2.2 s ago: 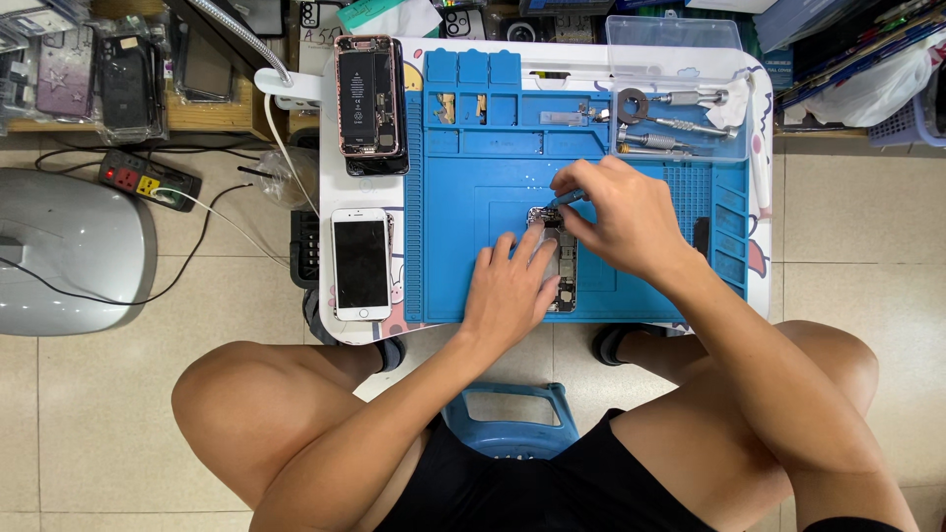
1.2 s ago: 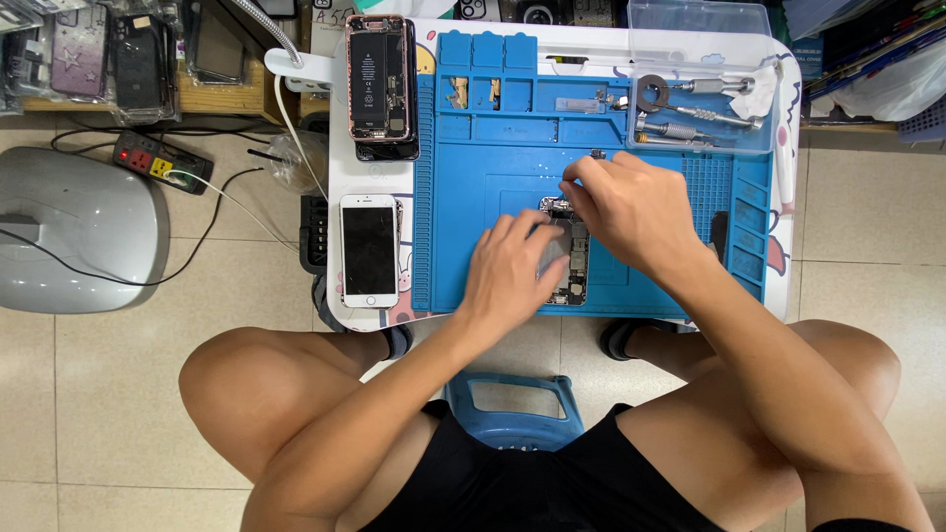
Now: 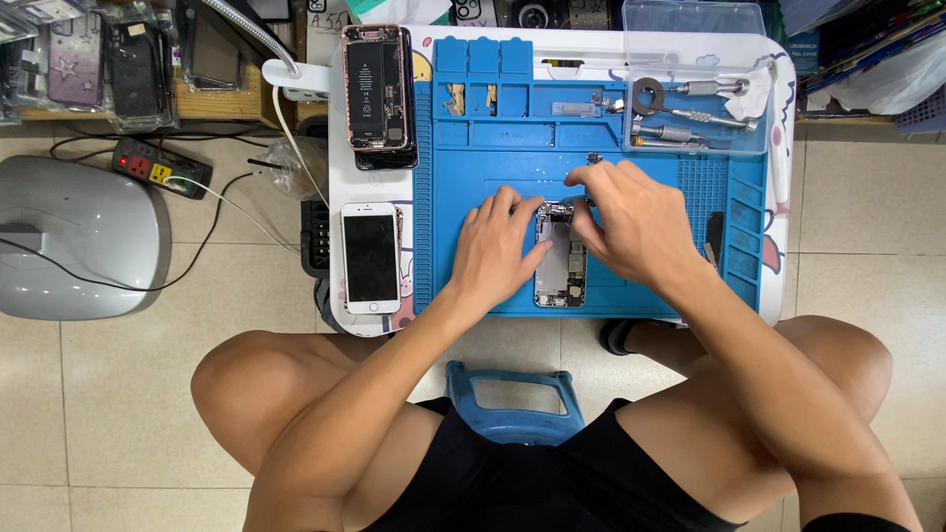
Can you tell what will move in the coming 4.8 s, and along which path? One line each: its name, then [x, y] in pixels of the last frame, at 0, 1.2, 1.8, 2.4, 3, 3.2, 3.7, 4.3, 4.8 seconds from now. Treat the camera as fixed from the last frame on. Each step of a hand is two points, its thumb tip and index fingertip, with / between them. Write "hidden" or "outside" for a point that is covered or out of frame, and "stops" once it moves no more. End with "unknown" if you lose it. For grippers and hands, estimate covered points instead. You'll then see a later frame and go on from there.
blue precision screwdriver: [579, 199] [578, 197] [565, 196] [570, 190] [570, 192] [568, 191] [577, 190] [642, 177] [715, 115]
right hand: [573, 196]/[569, 184] [572, 198]/[573, 184] [566, 201]/[563, 190] [568, 194]/[564, 182] [564, 198]/[566, 187] [569, 202]/[564, 185] [575, 197]/[576, 184] [626, 173]/[649, 156] [705, 111]/[707, 103]

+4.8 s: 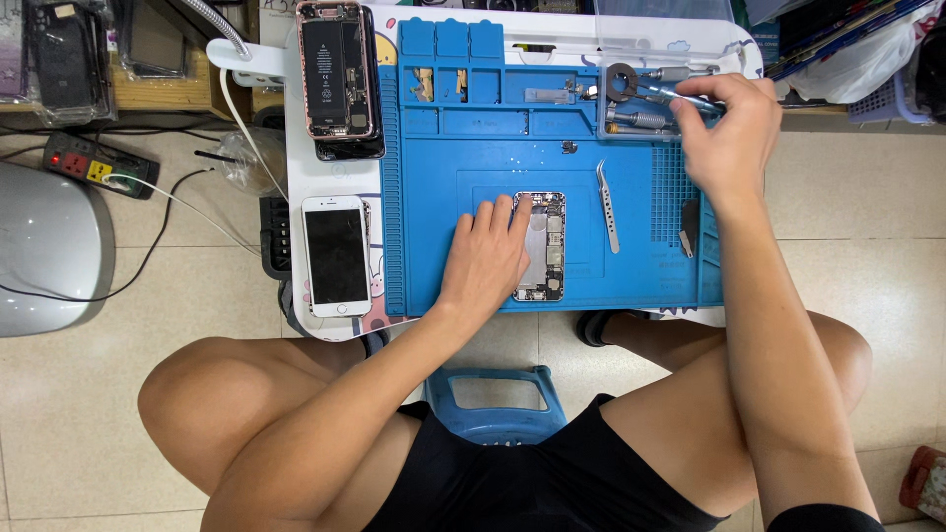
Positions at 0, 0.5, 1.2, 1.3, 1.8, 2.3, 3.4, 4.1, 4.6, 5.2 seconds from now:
blue precision screwdriver: [689, 100] [666, 102] stops
silver precision screwdriver: [678, 72] [678, 72] [680, 76] [680, 80] [698, 71] [610, 166] [561, 174] [550, 177] hidden hidden
right hand: [677, 99]/[678, 90] [682, 95]/[669, 92] [705, 80]/[702, 68] [700, 83]/[703, 79] [726, 60]/[728, 52] [599, 177]/[605, 166] [550, 183]/[546, 174] [527, 166]/[557, 169] [533, 169]/[557, 170] [552, 163]/[547, 156]

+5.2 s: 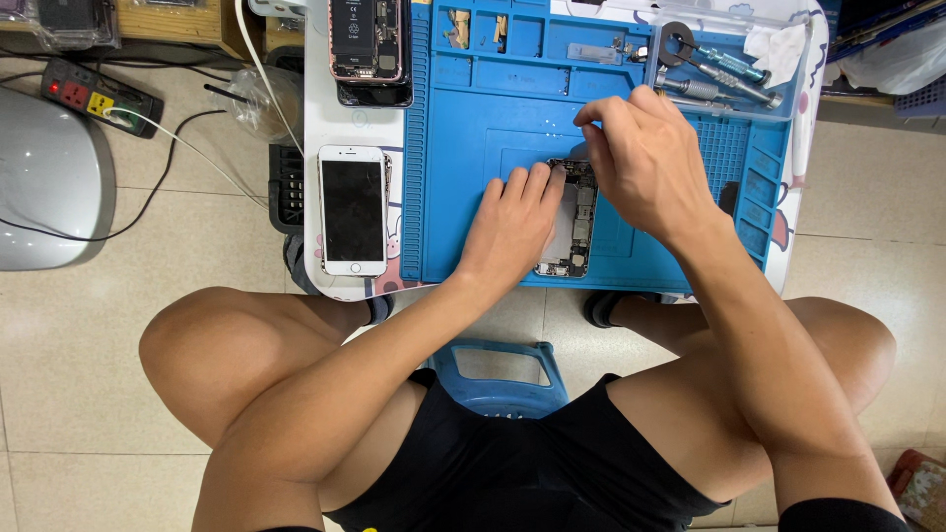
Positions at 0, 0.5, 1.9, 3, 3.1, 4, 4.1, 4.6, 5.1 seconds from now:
right hand: [595, 127]/[591, 119] [598, 136]/[584, 120] [575, 141]/[583, 116] [589, 143]/[598, 118] [590, 142]/[598, 119] [575, 136]/[578, 128] [579, 136]/[572, 124] [594, 135]/[586, 118] [596, 140]/[588, 115]

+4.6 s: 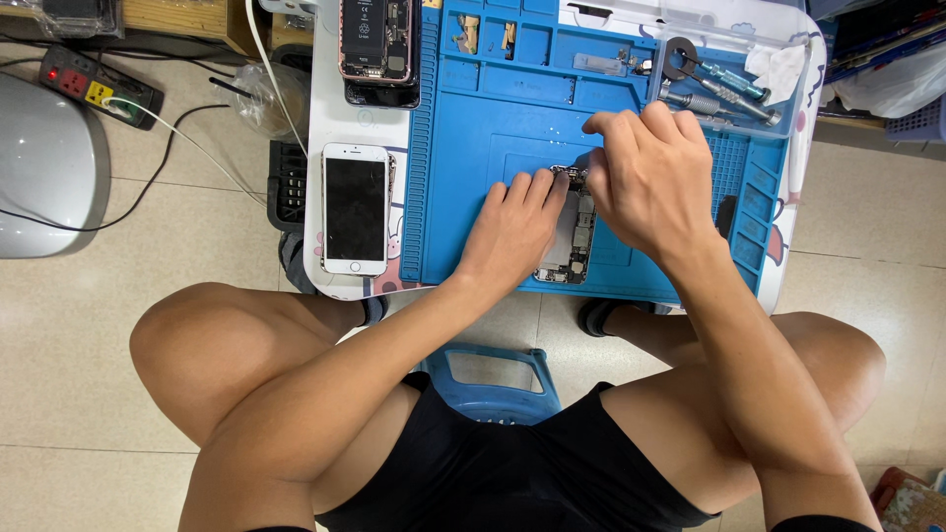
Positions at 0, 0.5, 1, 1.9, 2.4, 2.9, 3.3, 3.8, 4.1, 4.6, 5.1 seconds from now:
curved metal tweezers: hidden hidden hidden hidden hidden [648, 213] [675, 192] [663, 178] [614, 191] stops
right hand: [600, 144]/[592, 127] [601, 149]/[595, 124] [605, 156]/[592, 128] [784, 63]/[771, 50] [724, 98]/[726, 84] [666, 184]/[650, 179] [667, 176]/[669, 170] [626, 175]/[637, 165] [592, 184]/[595, 176] stops

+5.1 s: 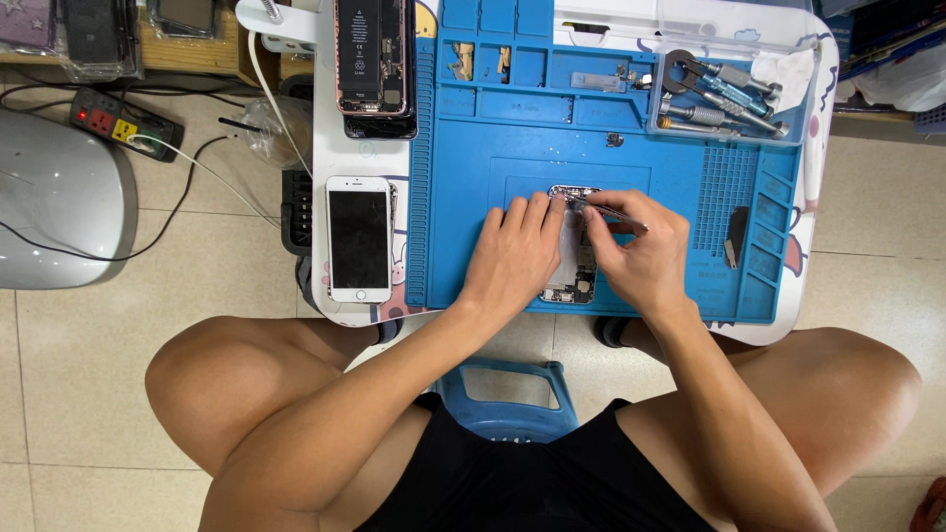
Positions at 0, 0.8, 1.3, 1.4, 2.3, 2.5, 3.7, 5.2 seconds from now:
curved metal tweezers: [609, 213] [608, 216] [607, 215] [608, 216] [606, 177] [607, 177] [607, 176] [619, 216]
right hand: [588, 207]/[590, 201] [587, 209]/[587, 203] [585, 206]/[585, 204] [586, 206]/[584, 203] [592, 172]/[589, 164] [592, 173]/[589, 166] [592, 171]/[588, 162] [595, 205]/[593, 202]

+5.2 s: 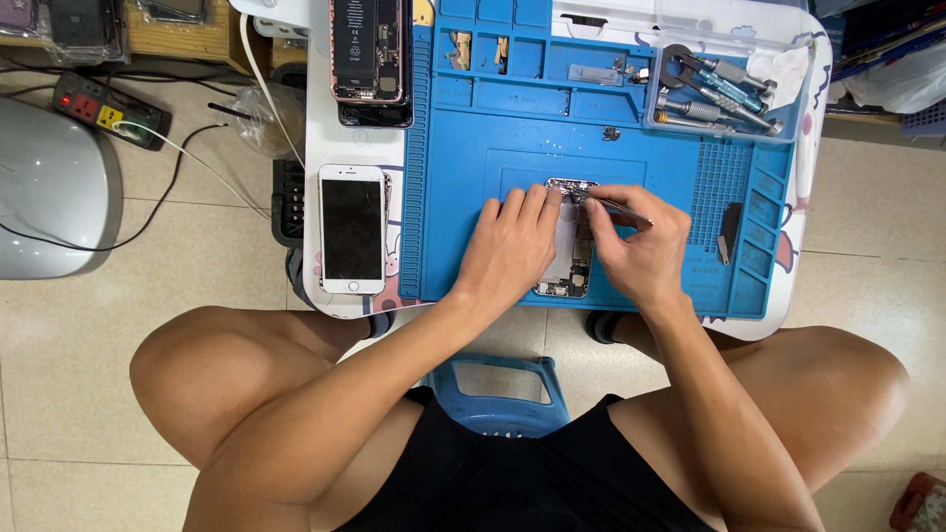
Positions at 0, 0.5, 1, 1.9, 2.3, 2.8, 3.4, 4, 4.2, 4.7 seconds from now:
curved metal tweezers: [616, 208] [635, 180] [634, 181] [634, 180] [628, 184] [628, 183] [616, 169] [616, 169] [634, 175] [657, 206]
right hand: [592, 198]/[591, 194] [609, 175]/[609, 166] [607, 176]/[606, 169] [607, 176]/[608, 167] [607, 179]/[609, 169] [607, 177]/[606, 168] [599, 163]/[597, 154] [599, 163]/[597, 154] [613, 165]/[616, 156] [643, 214]/[647, 197]

